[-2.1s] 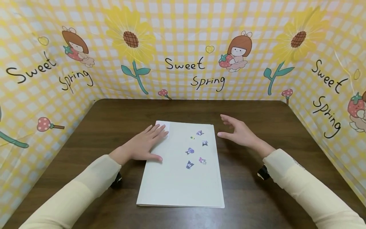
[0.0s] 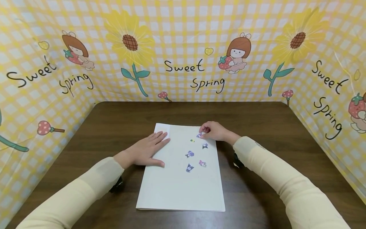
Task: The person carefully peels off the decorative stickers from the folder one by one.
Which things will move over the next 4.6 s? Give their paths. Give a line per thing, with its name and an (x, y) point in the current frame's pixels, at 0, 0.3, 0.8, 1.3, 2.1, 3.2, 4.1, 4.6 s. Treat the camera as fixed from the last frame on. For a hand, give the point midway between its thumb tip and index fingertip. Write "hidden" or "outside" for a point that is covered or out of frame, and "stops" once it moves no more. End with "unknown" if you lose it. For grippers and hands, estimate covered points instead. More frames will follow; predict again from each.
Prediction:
light purple cartoon sticker: (200, 135) (199, 136) (199, 135) (199, 135) (199, 135) (205, 128) (218, 122) (225, 119)
right hand: (194, 134) (194, 134) (194, 135) (194, 135) (193, 135) (200, 127) (212, 122) (219, 118)

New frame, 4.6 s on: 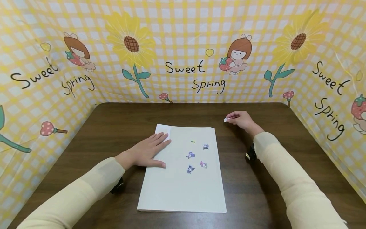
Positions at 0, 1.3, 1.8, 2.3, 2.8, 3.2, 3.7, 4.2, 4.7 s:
right hand: (220, 119) (220, 119) (220, 119) (221, 119) (222, 117) (219, 120) (212, 125) (203, 134) (199, 142)

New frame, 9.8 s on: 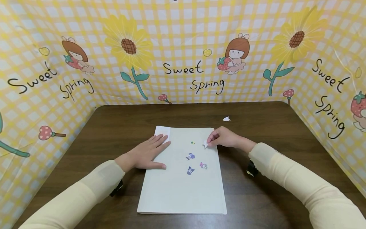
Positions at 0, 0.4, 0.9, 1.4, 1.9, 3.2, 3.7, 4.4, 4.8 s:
dark purple cartoon sticker: (205, 145) (207, 142) (213, 136) (223, 128) (232, 121) (235, 118) stops
right hand: (201, 144) (204, 141) (208, 135) (218, 128) (226, 121) (229, 119) stops

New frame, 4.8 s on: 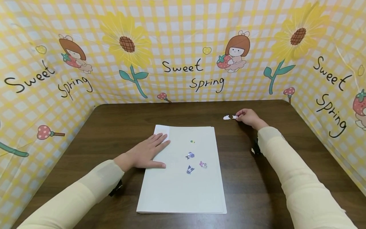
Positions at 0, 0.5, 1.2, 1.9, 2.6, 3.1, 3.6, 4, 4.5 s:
right hand: (229, 117) (230, 117) (222, 118) (203, 126) (189, 136) (186, 140) stops

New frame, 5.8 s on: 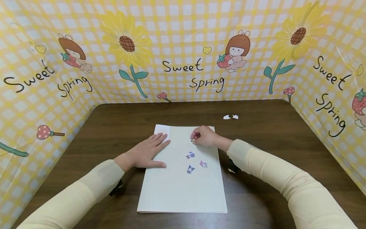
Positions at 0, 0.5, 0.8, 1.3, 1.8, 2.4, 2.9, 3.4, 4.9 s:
green and yellow sticker: (193, 141) (193, 141) (193, 141) (193, 141) (192, 141) (194, 141) (196, 140) (200, 137) (234, 120)
right hand: (186, 141) (186, 141) (186, 142) (186, 141) (186, 141) (187, 141) (191, 139) (195, 135) (227, 119)

